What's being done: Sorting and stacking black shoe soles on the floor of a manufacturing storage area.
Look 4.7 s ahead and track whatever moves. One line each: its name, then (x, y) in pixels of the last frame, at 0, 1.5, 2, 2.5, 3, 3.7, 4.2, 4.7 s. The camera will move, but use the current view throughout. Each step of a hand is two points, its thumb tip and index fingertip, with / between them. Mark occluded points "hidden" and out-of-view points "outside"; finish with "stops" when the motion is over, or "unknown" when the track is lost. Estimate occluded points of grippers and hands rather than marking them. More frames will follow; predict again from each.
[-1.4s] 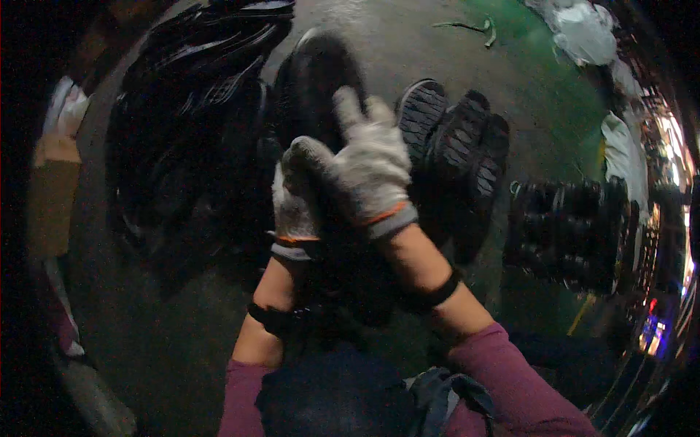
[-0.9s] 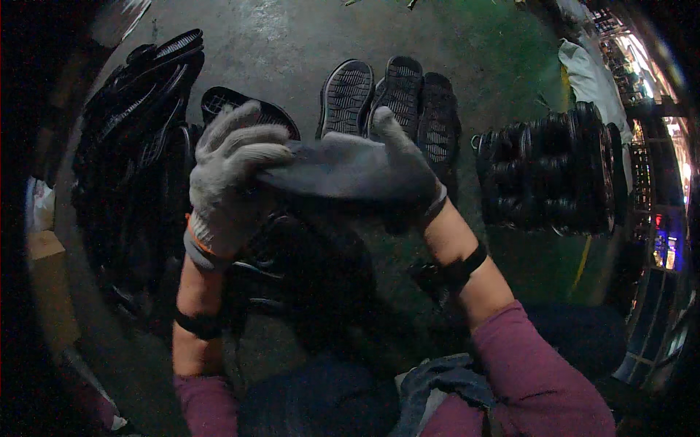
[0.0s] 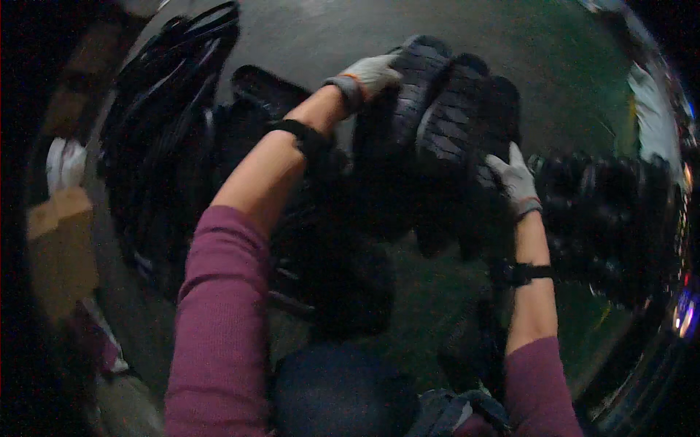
pair of black shoe soles: (409, 101) (387, 124) stops
black shoe sole: hidden (347, 120) (299, 206) (245, 202) (313, 160) (448, 142) (451, 150) (455, 157)
black shoe sole: hidden (208, 257) (158, 300) (251, 216) (313, 172) (448, 151) hidden hidden
black shoe sole: hidden (308, 181) (308, 181) (308, 181) (308, 181) (308, 181) (308, 181) (304, 203)
black shoe sole: hidden (159, 288) (159, 288) hidden hidden hidden (214, 226) (195, 245)
left hand: (408, 79)/(414, 70) (200, 284)/(185, 253) (195, 330)/(182, 312) (263, 268)/(274, 250) (328, 213)/(320, 173) (226, 253)/(220, 237) (215, 229)/(211, 227) (226, 240)/(222, 228)
right hand: (493, 160)/(517, 147) (358, 182)/(352, 163) (319, 234)/(274, 194) (237, 263)/(242, 196) (367, 168)/(364, 122) (461, 150)/(457, 116) (342, 211)/(331, 164) (311, 238)/(316, 209)

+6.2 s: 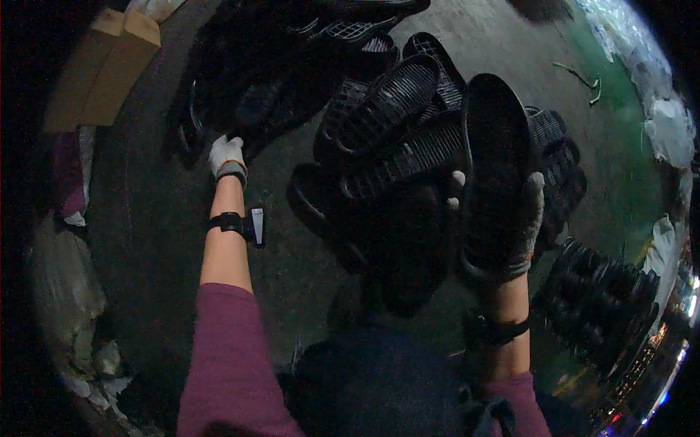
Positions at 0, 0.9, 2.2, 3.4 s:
black shoe sole: (495, 175) (446, 80) (548, 170) (553, 178)
black shoe sole: (341, 115) hidden hidden (351, 96)
black shoe sole: (254, 113) (377, 115) (563, 184) hidden
black shoe sole: (405, 162) hidden hidden (425, 155)
left hand: (237, 139)/(226, 140) (341, 151)/(355, 134) (557, 142)/(556, 139) (330, 112)/(322, 99)
right hand: (543, 181)/(494, 151) (419, 131)/(481, 89) (570, 210)/(582, 205) (410, 163)/(427, 140)

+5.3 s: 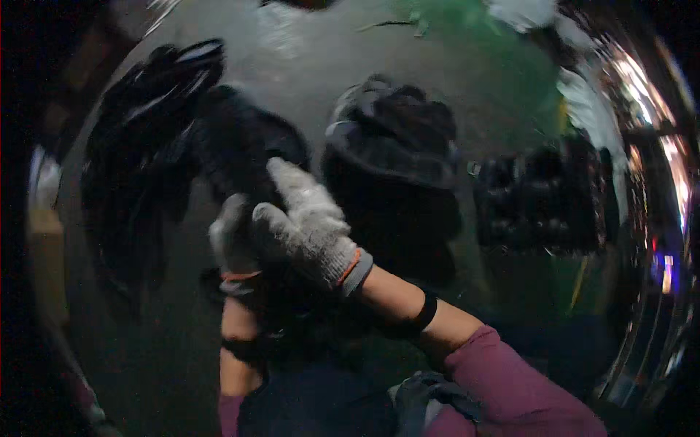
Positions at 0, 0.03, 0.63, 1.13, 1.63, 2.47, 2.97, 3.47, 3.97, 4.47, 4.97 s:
black shoe sole: (241, 180) (225, 178) (286, 107) (409, 103) hidden hidden hidden hidden hidden hidden hidden
black shoe sole: (243, 164) (225, 161) (284, 89) (407, 95) (434, 107) (419, 106) stops
black shoe sole: hidden hidden hidden hidden hidden (258, 204) (379, 108) (450, 104) (419, 136) (417, 153) (420, 156)
black shoe sole: hidden hidden hidden hidden hidden hidden (254, 296) (272, 286) (258, 300) hidden hidden
black shoe sole: hidden hidden hidden hidden hidden (330, 272) (330, 272) (330, 272) (328, 267) (223, 263) (223, 263)
black shoe sole: hidden hidden hidden hidden hidden hidden (277, 207) (277, 207) (277, 207) (287, 200) (290, 212)
left hand: (224, 212)/(241, 203) (234, 203)/(248, 195) (274, 80)/(279, 68) (367, 80)/(374, 60) (331, 88)/(328, 85) (235, 239)/(225, 216) (242, 304)/(243, 293) (302, 283)/(283, 277) (323, 267)/(293, 249) (309, 226)/(288, 227) (338, 268)/(315, 267)
right hand: (241, 217)/(265, 172) (253, 210)/(271, 171) (394, 137)/(375, 121) (448, 108)/(459, 95) (476, 122)/(485, 104) (308, 197)/(303, 178) (385, 132)/(365, 121) (435, 148)/(405, 134) (441, 133)/(399, 120) (457, 159)/(397, 146) unknown

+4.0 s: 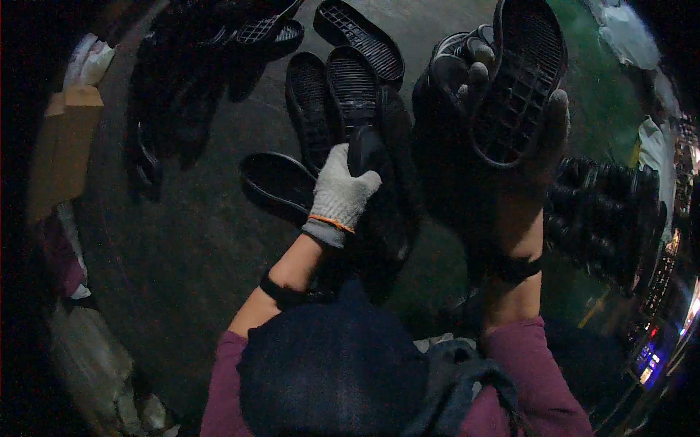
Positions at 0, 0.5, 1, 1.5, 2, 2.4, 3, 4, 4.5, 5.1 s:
black shoe sole: (520, 79) (517, 86) (521, 87) (527, 89) (484, 56) (487, 69) (512, 45) (457, 122) (552, 58) (530, 67)
black shoe sole: (361, 42) (361, 42) (361, 42) (361, 42) (361, 42) (356, 43) (359, 7) (450, 139) (539, 65) hidden
black shoe sole: (374, 180) (265, 137) (265, 137) (250, 147) (286, 165) hidden hidden hidden hidden hidden
black shoe sole: hidden hidden (387, 152) (290, 128) stops
left hand: (370, 175)/(346, 148) (371, 133)/(348, 128) (387, 179)/(363, 170) (249, 142)/(233, 140) (281, 115)/(272, 114) (364, 14)/(364, 14) (336, 12)/(338, 1) (450, 77)/(467, 83) (517, 16)/(517, 18) (406, 14)/(398, 12)
right hand: (545, 79)/(504, 55) (558, 103)/(499, 68) unknown

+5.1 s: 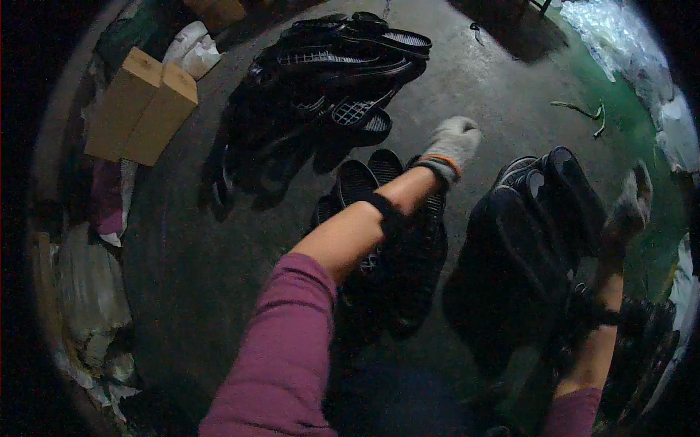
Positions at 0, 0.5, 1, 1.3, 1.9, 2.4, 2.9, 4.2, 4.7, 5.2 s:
black shoe sole: (359, 208) (359, 208) (359, 208) (359, 208) (359, 208) (359, 208) (380, 222) (413, 137) (573, 224) (574, 235)
black shoe sole: (222, 175) (235, 179) (242, 181) (240, 179) (234, 168) (235, 166) (325, 125) (403, 146) (561, 236) (560, 240)
black shoe sole: hidden hidden (290, 167) (290, 167) (296, 185) (294, 153) stops
left hand: (486, 133)/(481, 128) (279, 126)/(280, 116) (235, 164)/(219, 150) (236, 163)/(226, 146) (234, 181)/(234, 179) (224, 172)/(234, 172) (305, 140)/(316, 137) (390, 136)/(404, 136) (544, 174)/(546, 174) (465, 144)/(469, 126)
right hand: (621, 184)/(633, 166) (413, 76)/(409, 62) (409, 140)/(408, 122) (308, 164)/(302, 144) (277, 194)/(298, 181) (314, 163)/(335, 148) (380, 236)/(407, 219) (410, 187)/(440, 175) (601, 262)/(609, 264) (609, 278)/(614, 276)

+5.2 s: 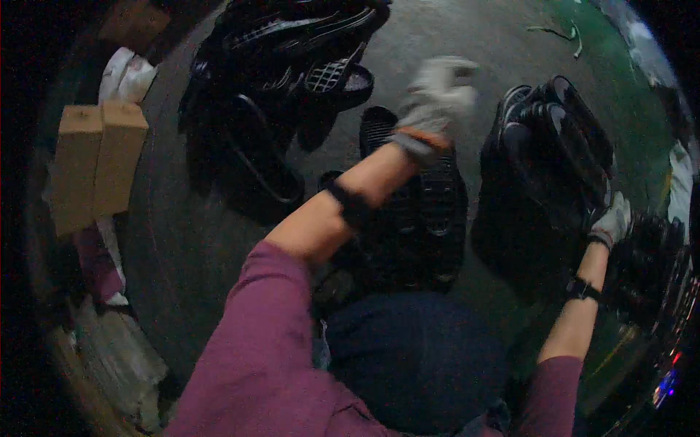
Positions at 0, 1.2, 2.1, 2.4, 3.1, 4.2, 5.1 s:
black shoe sole: (440, 186) (416, 128) (541, 153) (549, 198) (523, 169) stops
black shoe sole: (569, 153) hidden (595, 172) (595, 172) hidden hidden hidden
black shoe sole: (262, 151) (257, 163) (489, 129) (524, 193) hidden hidden hidden
black shoe sole: hidden hidden hidden hidden (216, 163) (255, 173) (309, 141)
black shoe sole: (355, 148) (355, 148) (355, 148) (355, 148) (355, 148) (384, 169) (200, 327)
left hand: (459, 91)/(456, 70) (266, 181)/(258, 178) (471, 182)/(497, 162) (412, 106)/(428, 69) (233, 191)/(228, 187) (259, 201)/(273, 182) (302, 155)/(320, 144)
right hand: (613, 191)/(616, 188) (476, 139)/(428, 131) (487, 175)/(489, 158) (536, 199)/(536, 210) (547, 191)/(534, 197) (427, 163)/(438, 149) (522, 177)/(424, 129)

